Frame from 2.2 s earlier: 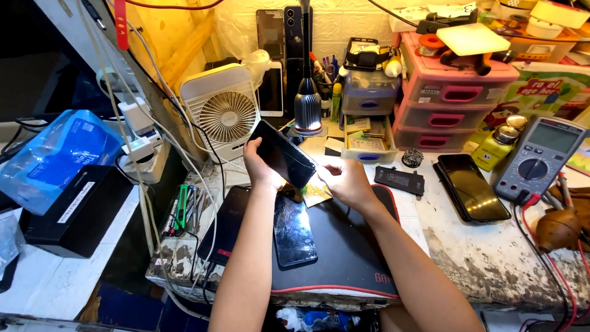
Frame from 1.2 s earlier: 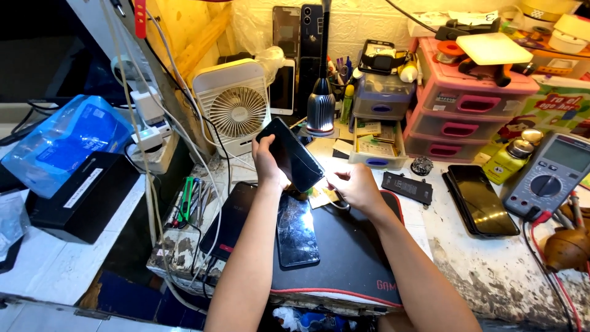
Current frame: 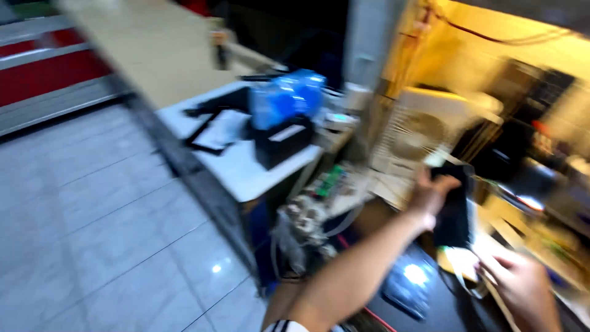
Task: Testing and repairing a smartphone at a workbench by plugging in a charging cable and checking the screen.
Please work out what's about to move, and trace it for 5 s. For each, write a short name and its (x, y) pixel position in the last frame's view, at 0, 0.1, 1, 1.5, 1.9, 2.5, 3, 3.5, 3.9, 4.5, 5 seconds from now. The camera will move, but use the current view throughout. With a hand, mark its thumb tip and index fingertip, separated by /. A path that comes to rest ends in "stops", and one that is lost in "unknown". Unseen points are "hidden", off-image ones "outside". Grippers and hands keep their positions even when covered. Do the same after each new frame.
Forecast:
black smartphone with hairline cracks: (453, 205) (450, 207) (445, 206) (442, 201) (439, 201) (444, 203) (443, 202) (446, 204) (451, 205) (448, 205) (453, 209)
left hand: (454, 179)/(441, 169) (455, 181)/(445, 173) (444, 179)/(435, 173) (444, 174)/(429, 167) (429, 176)/(423, 170) (454, 173)/(415, 168) (444, 175)/(424, 166) (449, 178)/(436, 170) (465, 183)/(454, 176) (457, 180)/(442, 172) (466, 185)/(454, 178)

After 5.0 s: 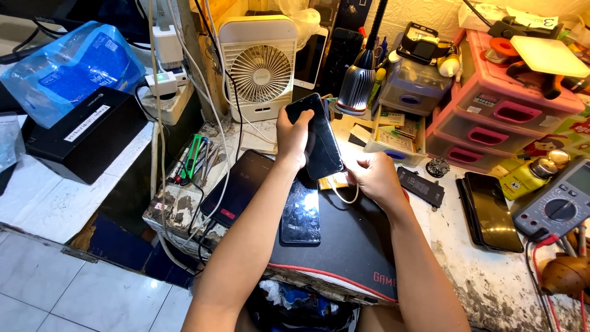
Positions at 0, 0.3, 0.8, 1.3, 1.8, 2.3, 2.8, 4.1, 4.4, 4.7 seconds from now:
black smartphone with hairline cracks: (315, 136) (319, 138) (326, 144) (313, 136) (309, 132) (309, 132) (320, 137) (305, 132) (285, 129) (285, 125)
white charging cable: (347, 201) (347, 202) (347, 206) (346, 201) (350, 195) (350, 197) (349, 200) (338, 191) (332, 185) (326, 180)
left hand: (317, 110)/(307, 106) (317, 113)/(308, 109) (325, 115)/(314, 105) (314, 111)/(305, 105) (307, 105)/(298, 102) (306, 96)/(275, 103) (312, 109)/(306, 104) (283, 103)/(283, 102) (266, 102)/(274, 104) (263, 103)/(272, 108)
right hand: (344, 164)/(349, 183) (347, 163)/(353, 181) (348, 154)/(351, 174) (342, 164)/(348, 182) (342, 165)/(345, 176) (338, 162)/(340, 164) (352, 151)/(344, 155) (327, 155)/(325, 150) (349, 166)/(350, 172) (345, 173)/(345, 151)

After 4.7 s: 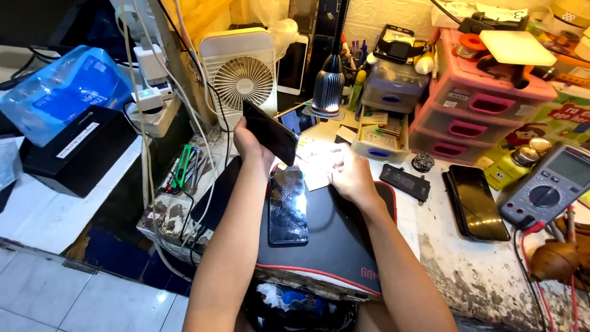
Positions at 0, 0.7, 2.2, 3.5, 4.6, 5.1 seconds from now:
black smartphone with hairline cracks: (270, 132) (253, 133) (268, 133) (297, 138) (291, 126) (287, 129)
white charging cable: (315, 182) (301, 171) (321, 192) (341, 192) hidden (335, 187)
small yellow packet: (378, 138) (378, 138) (376, 124) hidden (369, 140) (369, 140)
left hand: (246, 112)/(256, 116) (239, 117)/(247, 123) (250, 110)/(259, 118) (260, 111)/(260, 112) (252, 109)/(278, 100) (247, 112)/(285, 101)
right hand: (332, 174)/(331, 153) (325, 166)/(338, 132) (389, 132)/(391, 126) (350, 135)/(348, 140) (316, 156)/(314, 173) (331, 149)/(325, 159)

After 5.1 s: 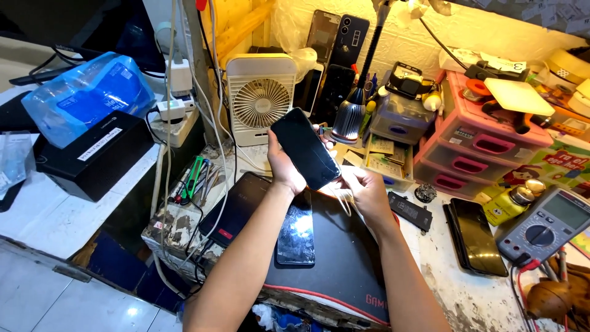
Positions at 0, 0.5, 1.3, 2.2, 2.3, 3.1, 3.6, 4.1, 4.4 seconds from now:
black smartphone with hairline cracks: (305, 148) (305, 149) (307, 154) (309, 155) (310, 154) (313, 159) stops
white charging cable: (347, 208) (343, 213) (343, 219) (340, 222) (340, 221) (336, 226) stops
left hand: (268, 129)/(305, 122) (269, 127)/(319, 129) (270, 131)/(306, 127) (271, 134)/(294, 130) (270, 137)/(291, 133) (286, 131)/(313, 130) (286, 129)/(316, 132) (286, 128)/(309, 125) (278, 137)/(297, 136)
right hand: (345, 172)/(338, 181) (345, 175)/(339, 180) (342, 181)/(338, 188) (343, 184)/(337, 191) (341, 186)/(336, 194) (342, 197)/(340, 205) (341, 198)/(336, 207) (342, 188)/(342, 202) (341, 188)/(340, 203)

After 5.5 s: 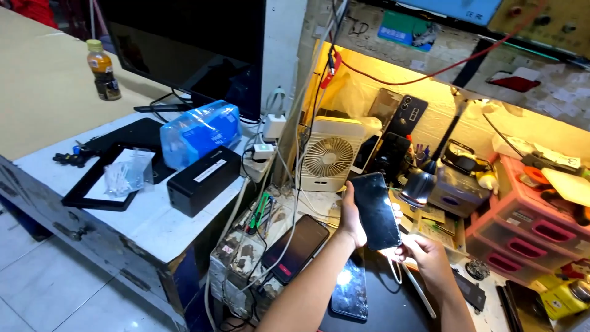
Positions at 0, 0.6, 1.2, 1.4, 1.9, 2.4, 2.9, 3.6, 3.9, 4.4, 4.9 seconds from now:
black smartphone with hairline cracks: (376, 211) (374, 210) (373, 211) (373, 211) (379, 208) (378, 207) (377, 206) (379, 205) (374, 207) (373, 202) (351, 196)
left hand: (345, 181)/(364, 182) (346, 180)/(380, 189) (343, 183)/(353, 186) (351, 184)/(373, 187) (353, 182)/(380, 182) (350, 183)/(376, 180) (347, 180)/(374, 179) (351, 181)/(378, 181) (347, 182)/(374, 179) (349, 178)/(367, 174) (335, 164)/(356, 181)
right hand: (405, 241)/(396, 252) (403, 240)/(395, 253) (399, 240)/(390, 251) (400, 239)/(393, 250) (399, 236)/(394, 249) (399, 236)/(393, 249) (399, 234)/(394, 249) (400, 234)/(395, 248) (401, 230)/(392, 241) (391, 234)/(386, 243) (395, 232)/(393, 247)

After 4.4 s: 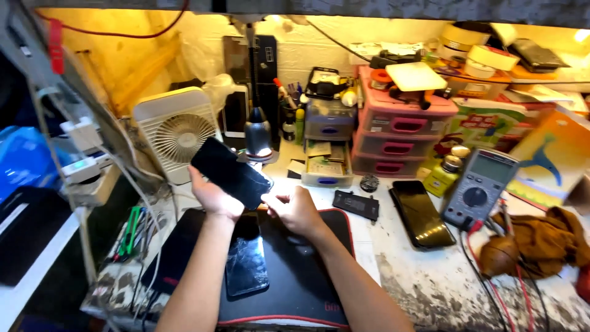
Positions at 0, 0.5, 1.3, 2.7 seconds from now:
black smartphone with hairline cracks: (231, 172) (213, 174) (189, 223) (173, 241)
smartphone with shattered screen: (246, 258) (246, 258) (246, 258) (265, 170)
left hand: (194, 159)/(217, 144) (179, 148)/(216, 155) (192, 215)/(167, 219) (257, 151)/(245, 151)
right hand: (267, 194)/(265, 205) (272, 189)/(276, 204) (266, 201)/(271, 209) (272, 195)/(272, 192)

